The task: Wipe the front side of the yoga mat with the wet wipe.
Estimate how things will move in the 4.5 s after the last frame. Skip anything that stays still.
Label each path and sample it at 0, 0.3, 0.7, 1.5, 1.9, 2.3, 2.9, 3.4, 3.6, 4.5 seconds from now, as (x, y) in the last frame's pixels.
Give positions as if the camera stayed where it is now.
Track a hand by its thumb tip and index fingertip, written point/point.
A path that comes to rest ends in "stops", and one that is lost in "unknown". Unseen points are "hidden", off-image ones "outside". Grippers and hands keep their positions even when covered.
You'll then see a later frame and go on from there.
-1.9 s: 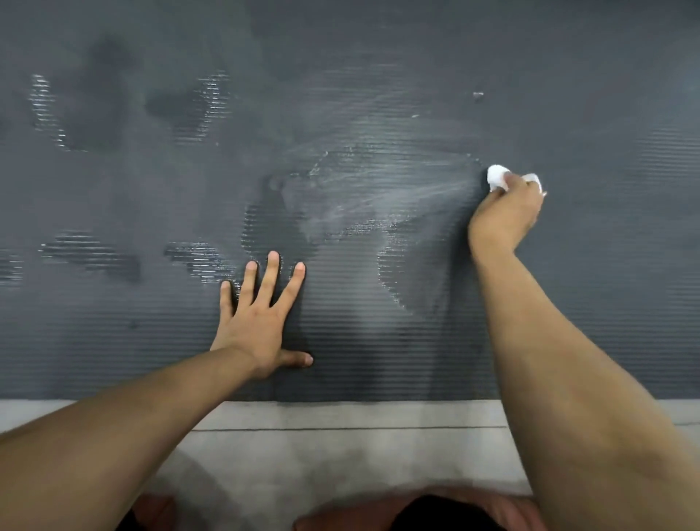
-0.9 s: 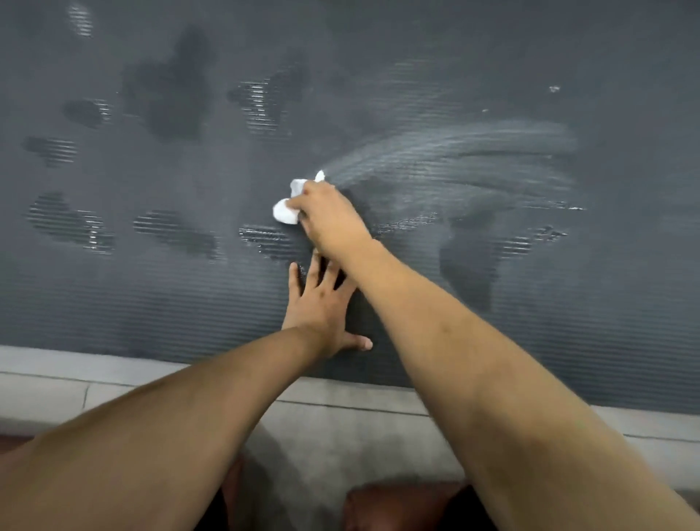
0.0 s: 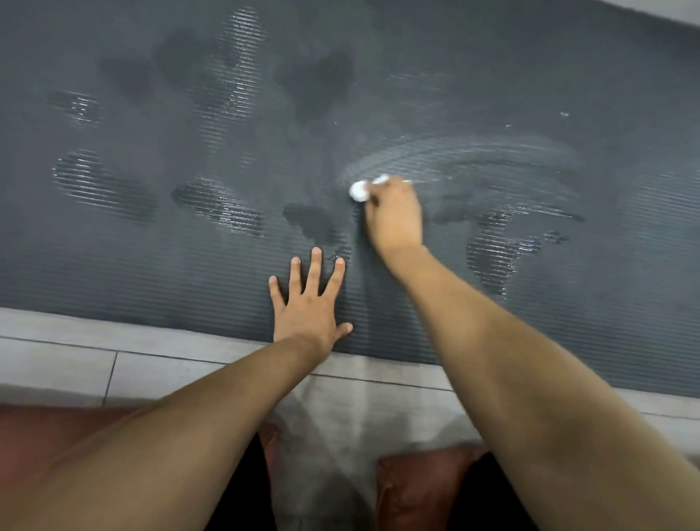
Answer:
crumpled white wet wipe: (371, 187) (483, 199) (340, 225) (434, 232) (545, 212) (566, 187) (590, 159) (467, 220) (592, 252) (410, 297)
left hand: (350, 318)/(337, 255) (353, 319)/(340, 254) (352, 321)/(338, 257) (373, 339)/(409, 276) (387, 360)/(420, 276) (405, 349)/(424, 276) (404, 347)/(423, 275) (405, 349)/(422, 276) (404, 350)/(421, 278) (377, 342)/(394, 280)
right hand: (378, 202)/(370, 200) (481, 216)/(474, 220) (340, 249)/(334, 240) (438, 253)/(433, 244) (539, 227)/(527, 220) (555, 203)/(546, 204) (583, 166)/(575, 173) (465, 238)/(457, 230) (600, 262)/(592, 256) (413, 307)/(409, 294)

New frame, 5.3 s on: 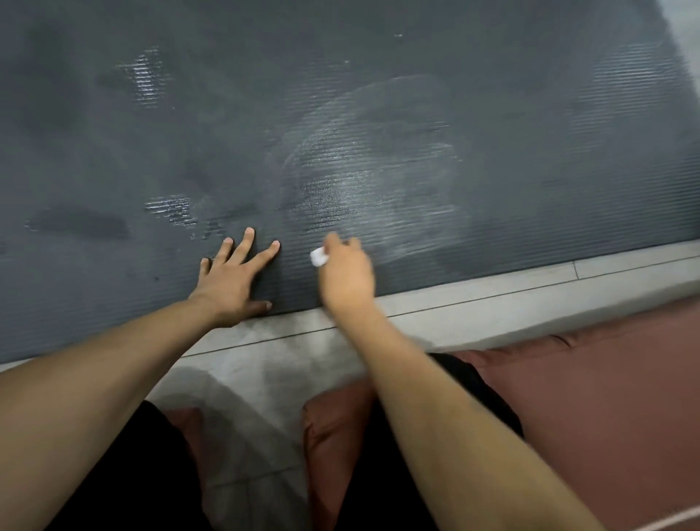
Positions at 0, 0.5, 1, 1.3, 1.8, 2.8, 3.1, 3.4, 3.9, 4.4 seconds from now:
crumpled white wet wipe: (324, 256) (295, 269) (402, 219) (287, 220) (245, 213) (273, 117) (227, 120) (205, 27) outside outside
left hand: (271, 305)/(273, 239) (273, 303)/(274, 239) (274, 300)/(271, 236) (271, 302)/(235, 239) (274, 298)/(237, 234) (220, 250)/(220, 229) (152, 153)/(144, 130) (132, 96)/(113, 75) (135, 106)/(114, 79) outside
right hand: (339, 261)/(331, 246) (307, 280)/(301, 264) (406, 227)/(404, 222) (294, 235)/(284, 232) (246, 235)/(238, 238) (281, 122)/(279, 122) (238, 126)/(231, 124) (211, 30)/(205, 25) outside outside

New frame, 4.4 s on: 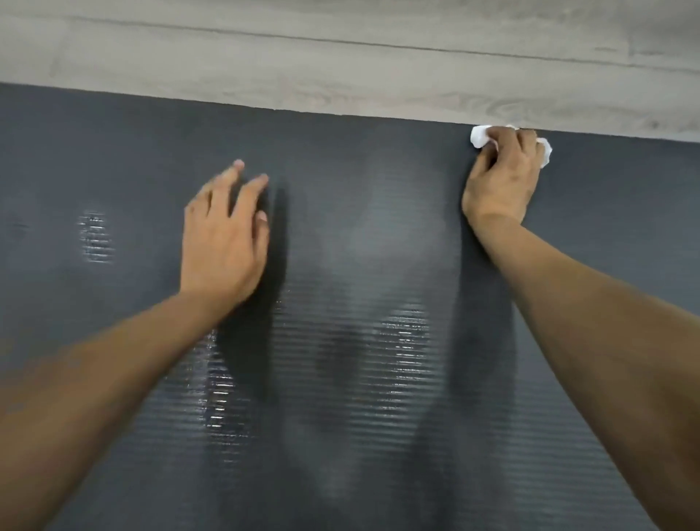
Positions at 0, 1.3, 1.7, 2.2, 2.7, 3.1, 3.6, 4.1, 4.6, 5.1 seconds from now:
crumpled white wet wipe: (509, 141) (402, 135) (513, 163) (379, 185) (288, 213) (532, 236) (534, 236) (530, 237) (495, 239) (504, 270)
left hand: (253, 214)/(251, 182) (246, 185)/(245, 147) (243, 186)/(242, 146) (244, 182)/(245, 146) (242, 182)/(246, 145) (241, 177)/(246, 141) (219, 384)/(206, 339) (240, 433)/(220, 378) stops
right hand: (500, 154)/(485, 144) (395, 156)/(375, 149) (510, 190)/(492, 187) (371, 209)/(361, 204) (275, 239)/(270, 231) (518, 258)/(511, 231) (526, 258)/(516, 234) (523, 257)/(514, 236) (481, 254)/(468, 238) (505, 298)/(491, 295)

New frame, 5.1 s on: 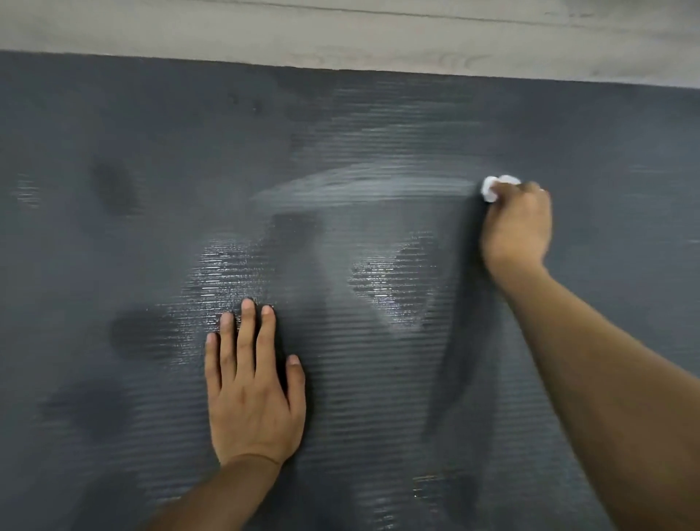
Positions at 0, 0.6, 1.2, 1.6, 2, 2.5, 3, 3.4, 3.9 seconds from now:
crumpled white wet wipe: (500, 186) (475, 204) (424, 232) (293, 260) (524, 271) (525, 270) (305, 316) (465, 306) (520, 348)
left hand: (286, 357)/(258, 312) (286, 355)/(258, 310) (285, 356)/(259, 310) (281, 356)/(258, 310) (282, 356)/(261, 311) (283, 443)/(277, 360) (283, 449)/(277, 357) stops
right hand: (503, 211)/(491, 209) (464, 228)/(451, 228) (415, 258)/(397, 251) (288, 287)/(272, 278) (519, 292)/(503, 272) (521, 289)/(508, 267) (297, 350)/(282, 353) (463, 329)/(444, 318) (530, 369)/(504, 359)

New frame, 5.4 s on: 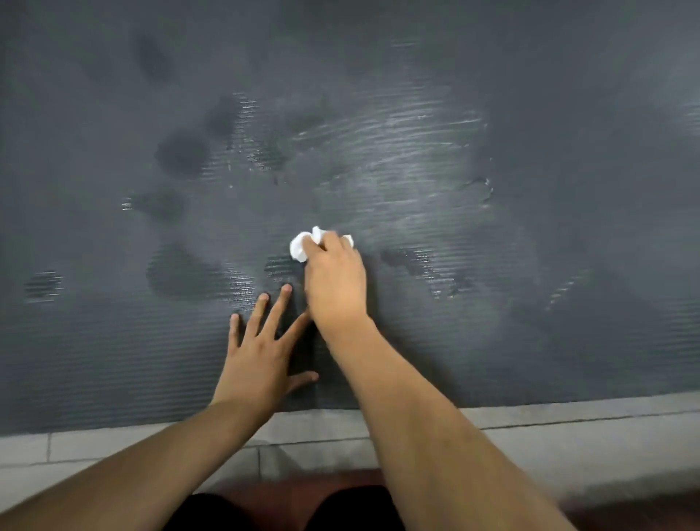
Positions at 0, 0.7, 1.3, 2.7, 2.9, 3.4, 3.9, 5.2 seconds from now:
crumpled white wet wipe: (318, 242) (460, 233) (497, 253) (463, 308) (301, 351) (457, 335) (541, 346) (266, 154)
left hand: (318, 372)/(310, 302) (321, 366)/(314, 292) (295, 384)/(333, 333) (278, 381)/(267, 327) (274, 382)/(267, 328) (276, 385)/(265, 332) (279, 382)/(266, 328) (198, 195)/(200, 170)
right hand: (321, 266)/(313, 253) (464, 252)/(457, 237) (506, 268)/(490, 264) (469, 324)/(464, 315) (289, 367)/(285, 356) (469, 350)/(461, 339) (546, 360)/(533, 346) (280, 159)/(271, 163)

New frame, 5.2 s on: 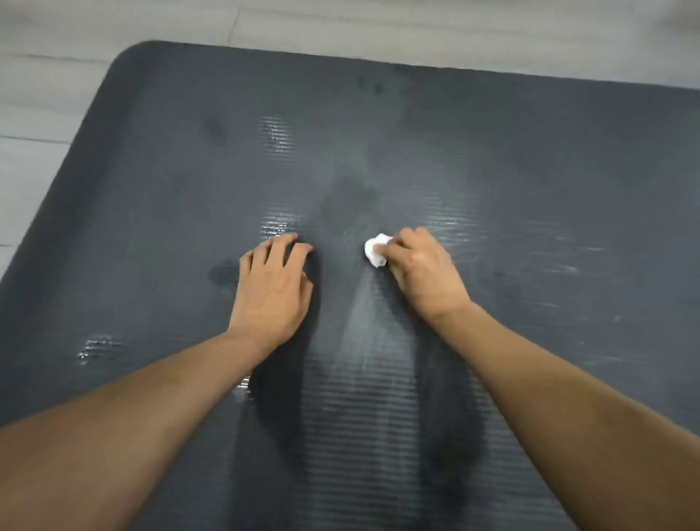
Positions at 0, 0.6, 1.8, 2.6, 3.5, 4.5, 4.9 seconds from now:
crumpled white wet wipe: (380, 250) (402, 179) (401, 64) (291, 96) (405, 103) (362, 109) (380, 137)
left hand: (297, 279)/(303, 253) (320, 164)/(327, 146) (318, 167)/(327, 144) (318, 167)/(324, 153) (244, 181)/(249, 154) (241, 177)/(247, 152) (238, 177)/(243, 157)
right hand: (393, 258)/(383, 260) (413, 190)/(405, 176) (413, 72)/(403, 71) (304, 104)/(293, 106) (414, 118)/(406, 106) (365, 127)/(352, 126) (385, 155)/(375, 147)

